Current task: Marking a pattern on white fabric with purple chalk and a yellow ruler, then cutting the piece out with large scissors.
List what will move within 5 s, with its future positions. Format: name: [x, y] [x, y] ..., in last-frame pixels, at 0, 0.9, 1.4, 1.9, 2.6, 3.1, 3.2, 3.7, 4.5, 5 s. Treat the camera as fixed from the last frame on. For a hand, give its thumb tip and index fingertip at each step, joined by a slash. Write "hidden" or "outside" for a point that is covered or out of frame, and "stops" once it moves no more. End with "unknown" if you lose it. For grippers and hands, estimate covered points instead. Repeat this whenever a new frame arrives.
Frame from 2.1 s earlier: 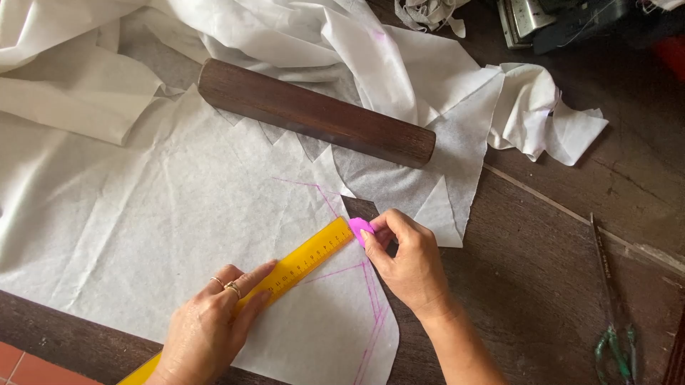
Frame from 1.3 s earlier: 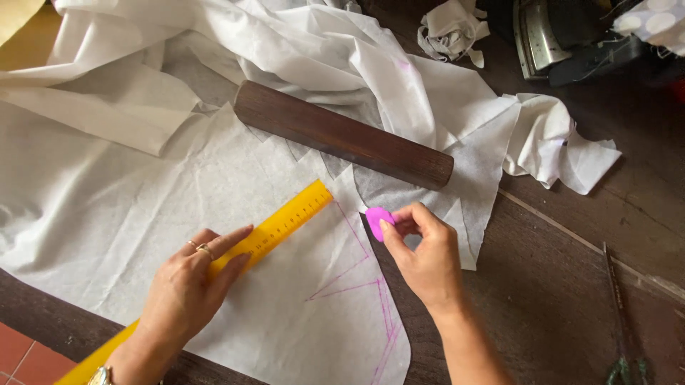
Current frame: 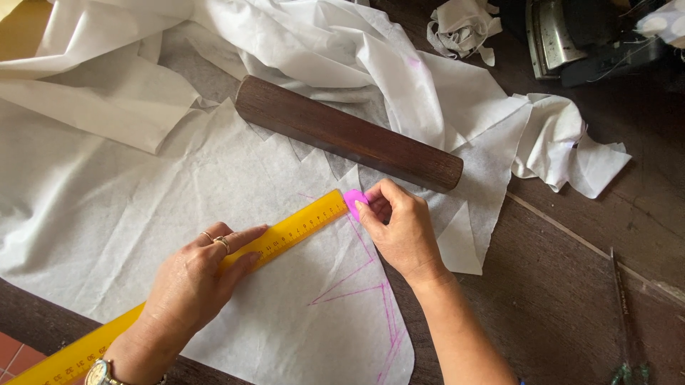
yellow ruler: [180, 297] [208, 168] [393, 329] [405, 327] [405, 322] [401, 317] [401, 316] [412, 315] [413, 309] [413, 308]
purple tailor's chalk: [355, 203] [411, 340] outside outside outside outside outside [452, 358] [423, 277] [421, 269]
left hand: [252, 254]/[263, 231] [155, 98]/[131, 91] [332, 286]/[330, 300] [334, 244]/[353, 223] [341, 246]/[362, 220] [347, 254]/[368, 228] stops
right hand: [356, 204]/[366, 210] [423, 353]/[411, 336] outside outside outside outside outside [459, 370]/[459, 367] [429, 280]/[426, 288] [425, 274]/[425, 282]

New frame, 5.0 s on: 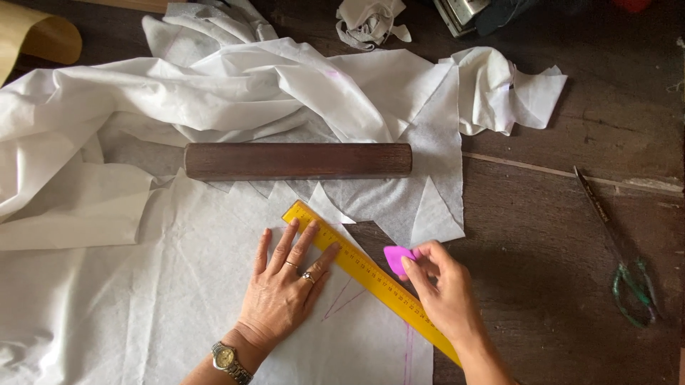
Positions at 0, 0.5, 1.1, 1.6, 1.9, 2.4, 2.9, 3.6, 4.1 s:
yellow ruler: [399, 301] [392, 293] [396, 297] [404, 302] [414, 313] [390, 344] [390, 362] [388, 313] [411, 300]
purple tailor's chalk: [399, 260] [320, 207] [372, 251] [468, 329] [463, 336] [460, 372] [463, 361] [467, 336] [472, 322]
left hand: [326, 272]/[337, 244] [354, 297]/[352, 251] [355, 296]/[355, 251] [291, 214]/[278, 201] [297, 207]/[283, 204] [221, 264]/[208, 267] [208, 330]/[213, 319] [261, 337]/[265, 323] [289, 267]/[297, 242]
right hand: [403, 264]/[406, 270] [320, 208]/[333, 211] [372, 254]/[382, 263] [476, 335]/[476, 335] [471, 341]/[463, 335] [469, 375]/[468, 376] [473, 363]/[473, 365] [477, 342]/[474, 339] [481, 327]/[481, 326]

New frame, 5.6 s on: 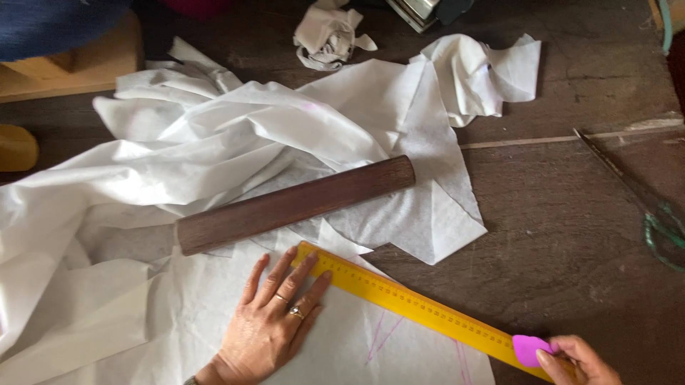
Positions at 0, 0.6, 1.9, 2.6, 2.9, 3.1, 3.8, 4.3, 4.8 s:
yellow ruler: [441, 319] [451, 323] [452, 324] [461, 326] [461, 327] [463, 328] [464, 328] [470, 342] outside
purple tailor's chalk: [532, 350] [529, 351] [293, 283] [333, 294] [402, 323] [463, 334] [524, 305] [556, 311] outside
left hand: [318, 305]/[328, 273] [306, 302]/[336, 276] [359, 263]/[357, 260] [364, 272]/[354, 261] [363, 277]/[349, 262] [364, 283]/[347, 266] [346, 285]/[350, 287] [393, 317]/[419, 291] [438, 342]/[416, 327]
right hand: [538, 352]/[543, 354] [537, 355]/[540, 358] [305, 282]/[296, 286] [340, 300]/[335, 299] [414, 337]/[408, 333] [473, 347]/[472, 346] [523, 314]/[539, 313] [557, 323]/[568, 325] outside

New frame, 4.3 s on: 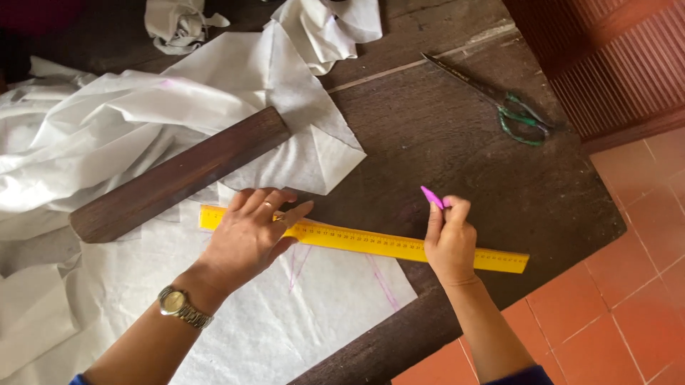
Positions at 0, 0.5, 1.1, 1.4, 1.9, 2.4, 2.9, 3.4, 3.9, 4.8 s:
yellow ruler: [366, 242] [375, 284] [391, 320] [392, 328] [396, 328] [394, 327] [395, 326] [395, 326] [397, 327] [387, 311]
purple tailor's chalk: [432, 198] [472, 260] [427, 349] [427, 360] [432, 360] [429, 361] [428, 361] [429, 360] [418, 327] [326, 239]
left hand: [295, 241]/[305, 211] [333, 247]/[317, 244] [354, 254]/[364, 240] [339, 263]/[354, 249] [338, 267]/[357, 248] [340, 269]/[360, 247] [340, 268]/[361, 250] [340, 268]/[362, 252] [346, 254]/[365, 256] [365, 266]/[360, 261]
right hand: [435, 207]/[443, 205] [473, 273]/[478, 271] [430, 356]/[428, 351] [432, 369]/[429, 364] [438, 369]/[434, 362] [436, 369]/[433, 362] [435, 369]/[431, 364] [435, 368]/[432, 363] [422, 337]/[423, 328] [333, 249]/[329, 247]

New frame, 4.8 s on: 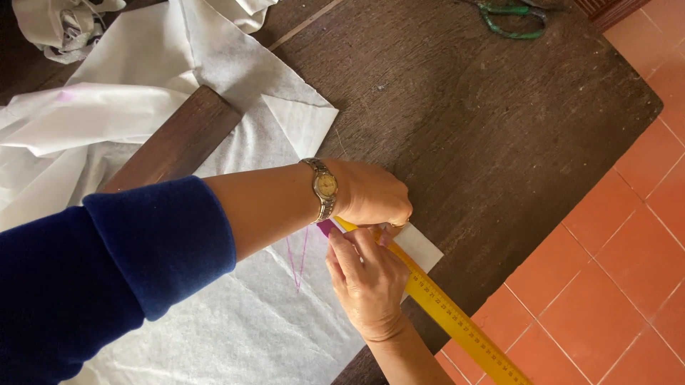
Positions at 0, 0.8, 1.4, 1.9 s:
yellow ruler: [423, 289] [434, 302] [443, 305] [438, 302]
purple tailor's chalk: [326, 227] [344, 237] [396, 289] [489, 352]
left hand: [382, 244]/[375, 239] [374, 234]/[380, 239] [385, 261]/[386, 247] [389, 268]/[384, 252]
right hand: [339, 235]/[333, 235] [360, 247]/[345, 240] [409, 301]/[404, 303] [491, 359]/[484, 354]

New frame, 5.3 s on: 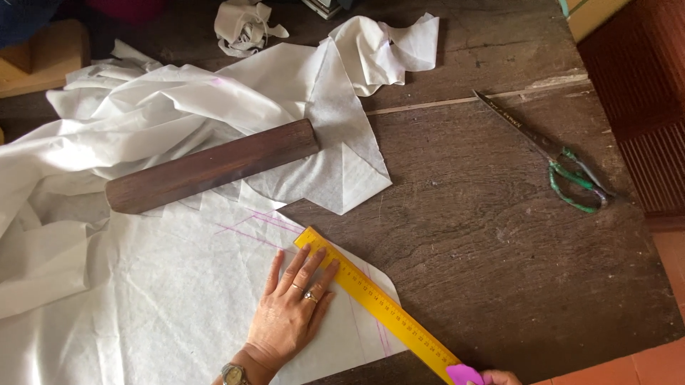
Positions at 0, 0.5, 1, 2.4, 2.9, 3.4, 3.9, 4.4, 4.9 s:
yellow ruler: [398, 322] [399, 322] [403, 322] [406, 331] [409, 330] [411, 331] [391, 304] [110, 363] outside
purple tailor's chalk: hidden hidden [465, 353] [308, 267] [381, 328] outside [522, 346] [355, 297] [397, 272]
left hand: [330, 294]/[335, 263] [328, 296]/[341, 268] [301, 268]/[346, 266] [327, 258]/[340, 270] [319, 251]/[343, 272] [299, 278]/[348, 268] outside/[332, 363] [143, 364]/[176, 334] outside/[52, 371]

